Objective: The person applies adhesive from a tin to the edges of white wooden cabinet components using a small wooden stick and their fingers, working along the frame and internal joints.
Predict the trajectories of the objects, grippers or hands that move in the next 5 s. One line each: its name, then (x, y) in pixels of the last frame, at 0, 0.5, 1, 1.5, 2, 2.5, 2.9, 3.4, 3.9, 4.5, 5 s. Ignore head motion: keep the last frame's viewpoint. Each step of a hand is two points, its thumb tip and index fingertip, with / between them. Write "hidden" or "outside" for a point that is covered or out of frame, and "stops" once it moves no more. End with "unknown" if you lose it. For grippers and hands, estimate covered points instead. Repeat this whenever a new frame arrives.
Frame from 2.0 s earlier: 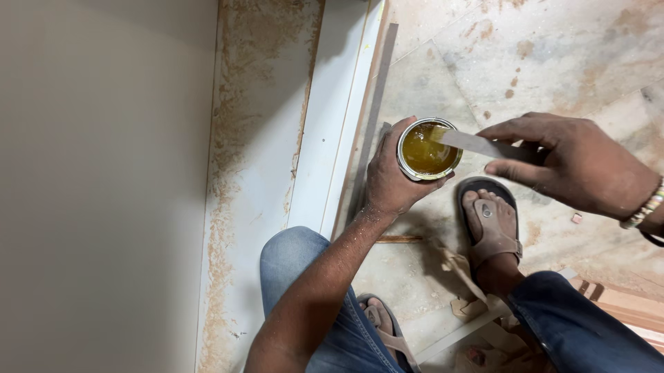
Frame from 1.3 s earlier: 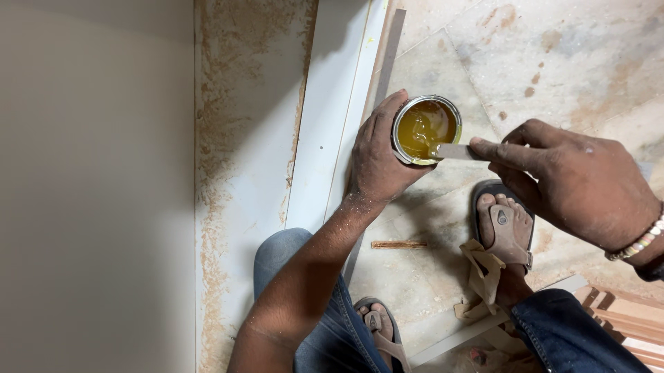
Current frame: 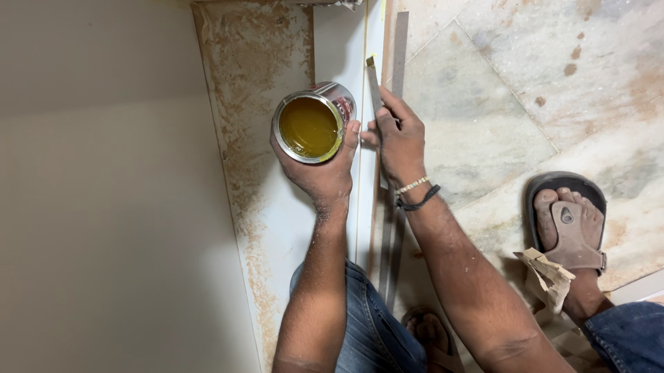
thin flat applicator stick: (376, 91) (372, 122) (379, 100) (386, 115) (379, 81) (370, 164) (400, 74) (381, 102) (374, 180) (369, 142) (397, 171)
left hand: (356, 125)/(291, 114) (351, 121)/(284, 111) (350, 122)/(283, 113) (353, 124)/(288, 112) (355, 126)/(287, 115) (353, 127)/(291, 115) (350, 126)/(286, 117) (350, 127)/(288, 115) (350, 128)/(286, 118) (351, 128)/(286, 117) (341, 126)/(278, 118)
right hand: (381, 112)/(381, 90) (373, 125)/(367, 107) (381, 115)/(383, 96) (397, 135)/(387, 120) (405, 100)/(387, 84) (373, 175)/(367, 163) (410, 91)/(401, 69) (406, 119)/(385, 108) (386, 196)/(373, 183) (384, 159)/(370, 141) (399, 184)/(400, 177)

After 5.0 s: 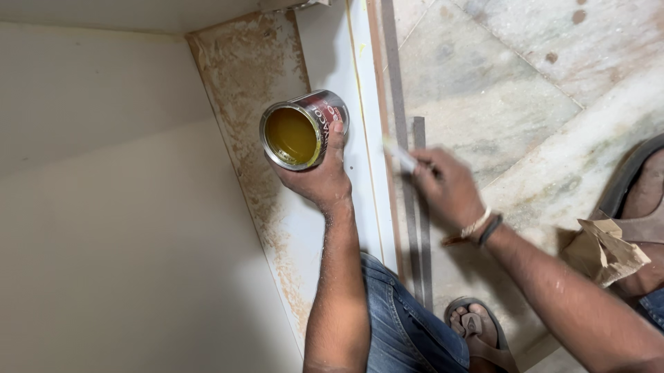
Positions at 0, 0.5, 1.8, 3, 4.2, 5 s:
open tin of yellow adhesive: (301, 131) (295, 131) (295, 131) (280, 149) (288, 163) (306, 216)
thin flat applicator stick: (407, 160) (373, 85) (406, 170) (371, 124) (400, 135) (376, 152)
left hand: (339, 123)/(278, 127) (329, 124)/(272, 131) (329, 123)/(291, 124) (317, 137)/(257, 146) (323, 148)/(260, 158) (348, 212)/(281, 213)
right hand: (411, 172)/(411, 165) (391, 82)/(383, 78) (404, 164)/(406, 166) (380, 123)/(377, 115) (408, 150)/(406, 139) (385, 168)/(379, 157)

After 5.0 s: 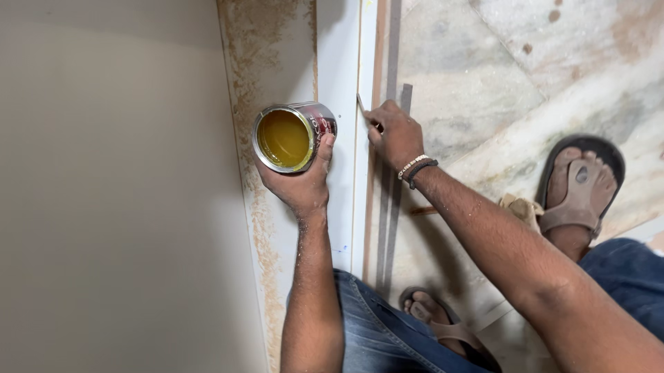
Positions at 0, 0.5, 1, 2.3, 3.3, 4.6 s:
open tin of yellow adhesive: (293, 136) (300, 136) (361, 164) (354, 154) (294, 158) (306, 161)
thin flat applicator stick: (366, 112) (396, 114) (377, 155) (399, 143) (375, 150) (385, 116)
left hand: (331, 138)/(270, 129) (342, 141)/(281, 124) (399, 180)/(328, 143) (393, 168)/(319, 137) (338, 163)/(272, 148) (348, 167)/(285, 151)
right hand: (371, 128)/(368, 118) (407, 125)/(401, 107) (415, 160)/(378, 137) (433, 147)/(406, 133) (379, 150)/(374, 173) (395, 137)/(389, 120)

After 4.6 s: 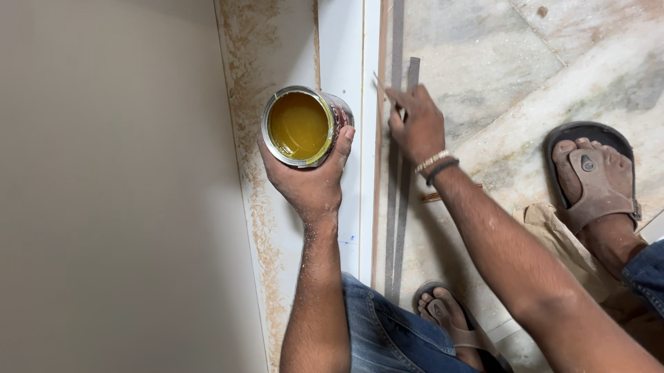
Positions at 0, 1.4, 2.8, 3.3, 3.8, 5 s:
open tin of yellow adhesive: (304, 125) (305, 126) (301, 127) (323, 121) (339, 139) (371, 124)
thin flat applicator stick: (386, 92) (372, 102) (369, 156) (379, 137) (403, 88) (426, 112)
left hand: (351, 130)/(281, 115) (351, 131)/(282, 115) (347, 134)/(281, 121) (374, 129)/(307, 115) (393, 150)/(312, 124) (419, 145)/(333, 106)
right hand: (397, 114)/(391, 96) (375, 124)/(369, 94) (370, 167)/(362, 147) (503, 69)/(503, 48) (457, 102)/(421, 78) (452, 122)/(450, 113)

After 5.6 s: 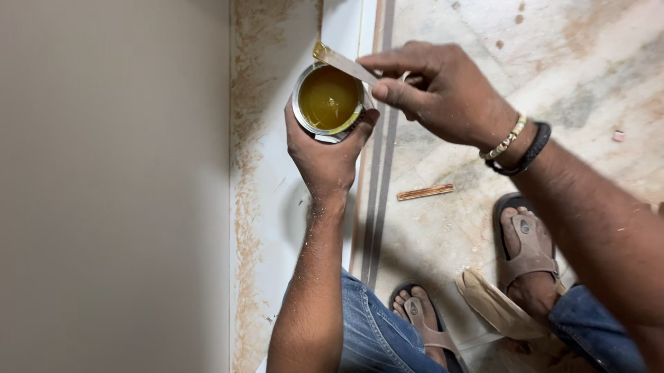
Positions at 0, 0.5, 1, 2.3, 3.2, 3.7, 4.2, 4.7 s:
open tin of yellow adhesive: (329, 100) (307, 104) (310, 100) (320, 103) (321, 101) (318, 103) (324, 101) (319, 106)
thin flat applicator stick: (357, 70) (369, 131) (358, 136) (362, 167) (374, 175) (360, 138) (350, 207) (367, 100)
left hand: (376, 112)/(311, 85) (349, 109)/(294, 95) (350, 109)/(299, 96) (364, 117)/(304, 97) (363, 114)/(301, 93) (358, 114)/(301, 98) (367, 117)/(306, 98) (362, 118)/(306, 103)
right hand: (378, 92)/(362, 68) (373, 139)/(371, 133) (358, 140)/(359, 132) (370, 172)/(366, 162) (378, 174)/(372, 168) (369, 140)/(361, 137) (353, 215)/(350, 207) (372, 104)/(371, 99)

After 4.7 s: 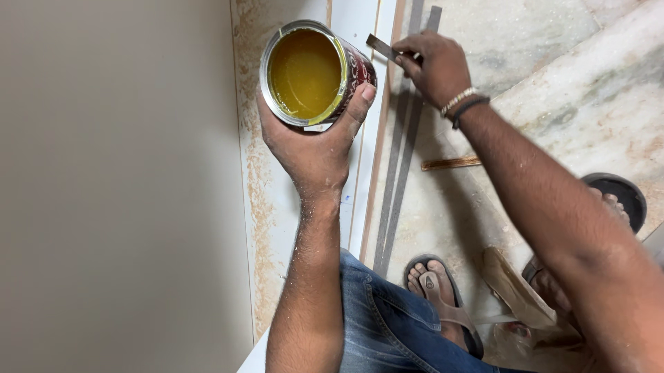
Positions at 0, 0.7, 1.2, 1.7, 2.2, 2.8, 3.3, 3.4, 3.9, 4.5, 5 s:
open tin of yellow adhesive: (313, 75) (308, 77) (294, 96) (301, 101) (302, 99) (300, 100) (296, 107) (299, 109) (280, 105) (314, 309) outside
thin flat applicator stick: (390, 52) (375, 126) (364, 140) (392, 130) (391, 71) (373, 131) (371, 181) (394, 151) (392, 111) (388, 119) (385, 124)
left hand: (367, 91)/(299, 68) (361, 93)/(296, 75) (350, 113)/(276, 91) (362, 120)/(281, 95) (361, 117)/(288, 94) (357, 116)/(285, 93) (356, 127)/(280, 99) (359, 129)/(283, 102) (352, 123)/(260, 94) (396, 338)/(294, 292) outside/(316, 353)
right hand: (396, 57)/(396, 51) (383, 137)/(386, 132) (365, 146)/(370, 147) (402, 140)/(402, 139) (400, 83)/(394, 69) (376, 147)/(373, 124) (379, 187)/(374, 174) (396, 160)/(392, 148) (390, 114)/(384, 100) (368, 174)/(368, 163) (394, 137)/(387, 121)

